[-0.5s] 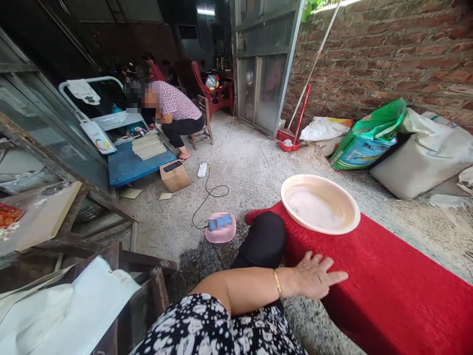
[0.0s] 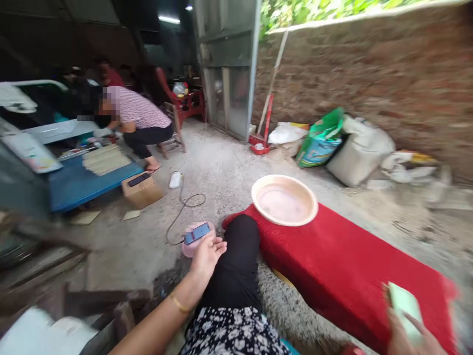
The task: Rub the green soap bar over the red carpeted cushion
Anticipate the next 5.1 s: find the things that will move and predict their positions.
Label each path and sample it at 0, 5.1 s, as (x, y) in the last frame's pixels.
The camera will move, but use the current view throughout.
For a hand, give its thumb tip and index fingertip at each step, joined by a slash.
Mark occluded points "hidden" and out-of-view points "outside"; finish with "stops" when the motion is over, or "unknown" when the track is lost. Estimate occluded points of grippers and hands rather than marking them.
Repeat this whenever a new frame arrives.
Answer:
light green scrub brush: (405, 311) (363, 263)
left hand: (218, 233)/(217, 230) (356, 281)/(360, 258)

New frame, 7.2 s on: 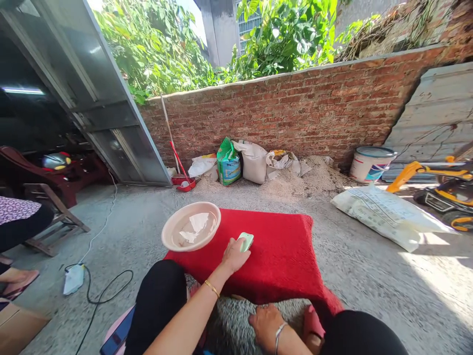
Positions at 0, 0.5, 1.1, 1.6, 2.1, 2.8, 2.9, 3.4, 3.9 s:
light green scrub brush: (245, 242) (266, 254) (237, 244) (266, 255) (255, 249) (255, 251) (256, 251) (260, 256) (244, 244)
left hand: (248, 252)/(245, 240) (267, 268)/(265, 251) (237, 255)/(238, 242) (265, 268)/(268, 255) (256, 261)/(257, 248) (254, 262)/(256, 250) (254, 260)/(256, 248) (262, 271)/(261, 255) (248, 255)/(247, 244)

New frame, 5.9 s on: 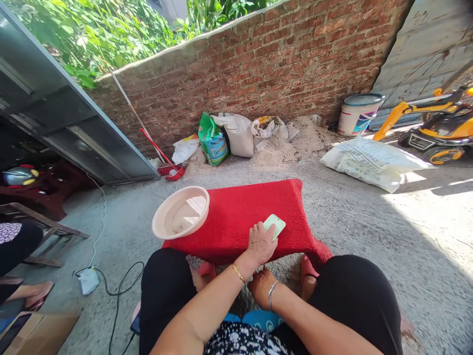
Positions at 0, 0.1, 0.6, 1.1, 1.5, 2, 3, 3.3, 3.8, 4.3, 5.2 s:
light green scrub brush: (273, 227) (275, 230) (244, 228) (266, 231) (255, 227) (258, 222) (239, 219) (270, 230) (264, 223) (268, 230) (239, 228)
left hand: (277, 240)/(274, 226) (275, 242)/(273, 228) (248, 238)/(244, 226) (268, 245)/(265, 231) (258, 240)/(255, 227) (263, 234)/(260, 222) (244, 229)/(239, 218) (273, 244)/(268, 229) (268, 234)/(263, 222) (269, 243)/(268, 230) (238, 230)/(242, 224)

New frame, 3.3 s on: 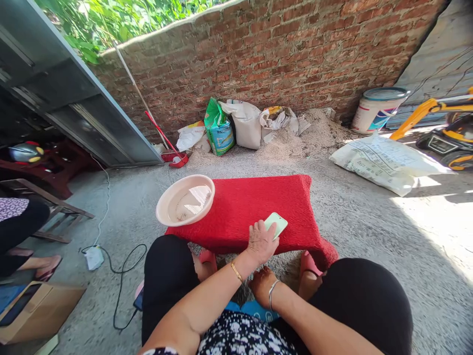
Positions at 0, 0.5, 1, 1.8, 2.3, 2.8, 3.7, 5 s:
light green scrub brush: (275, 225) (269, 217) (273, 225) (244, 220) (243, 236) (261, 262) (272, 243) (273, 234)
left hand: (277, 238)/(273, 223) (273, 228)/(268, 216) (273, 238)/(273, 224) (243, 222)/(247, 217) (237, 229)/(251, 238) (249, 249)/(267, 257) (262, 260)/(264, 264) (257, 295)/(260, 288)
right hand: (258, 294)/(254, 287) (256, 292)/(254, 287) (258, 292)/(255, 287) (263, 283)/(261, 282) (259, 273)/(258, 268) (270, 259)/(269, 247) (270, 241)/(274, 232) (266, 242)/(272, 233)

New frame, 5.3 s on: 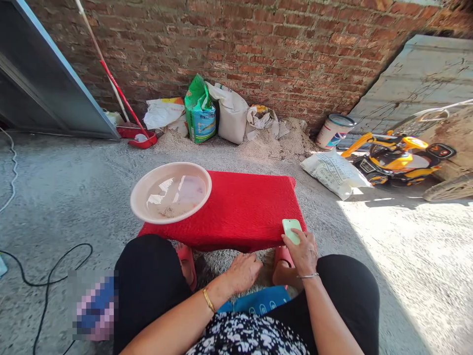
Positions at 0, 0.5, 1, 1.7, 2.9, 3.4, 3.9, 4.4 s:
light green scrub brush: (293, 231) (267, 232) (281, 231) (289, 233) (262, 238) (270, 235) stops
left hand: (257, 271)/(258, 270) (235, 239)/(239, 222) (230, 235)/(239, 222) stops
right hand: (283, 234)/(290, 229) (262, 240)/(266, 231) (274, 238)/(278, 232) (281, 237)/(287, 234) (258, 248)/(260, 239) (266, 242)/(269, 236) stops

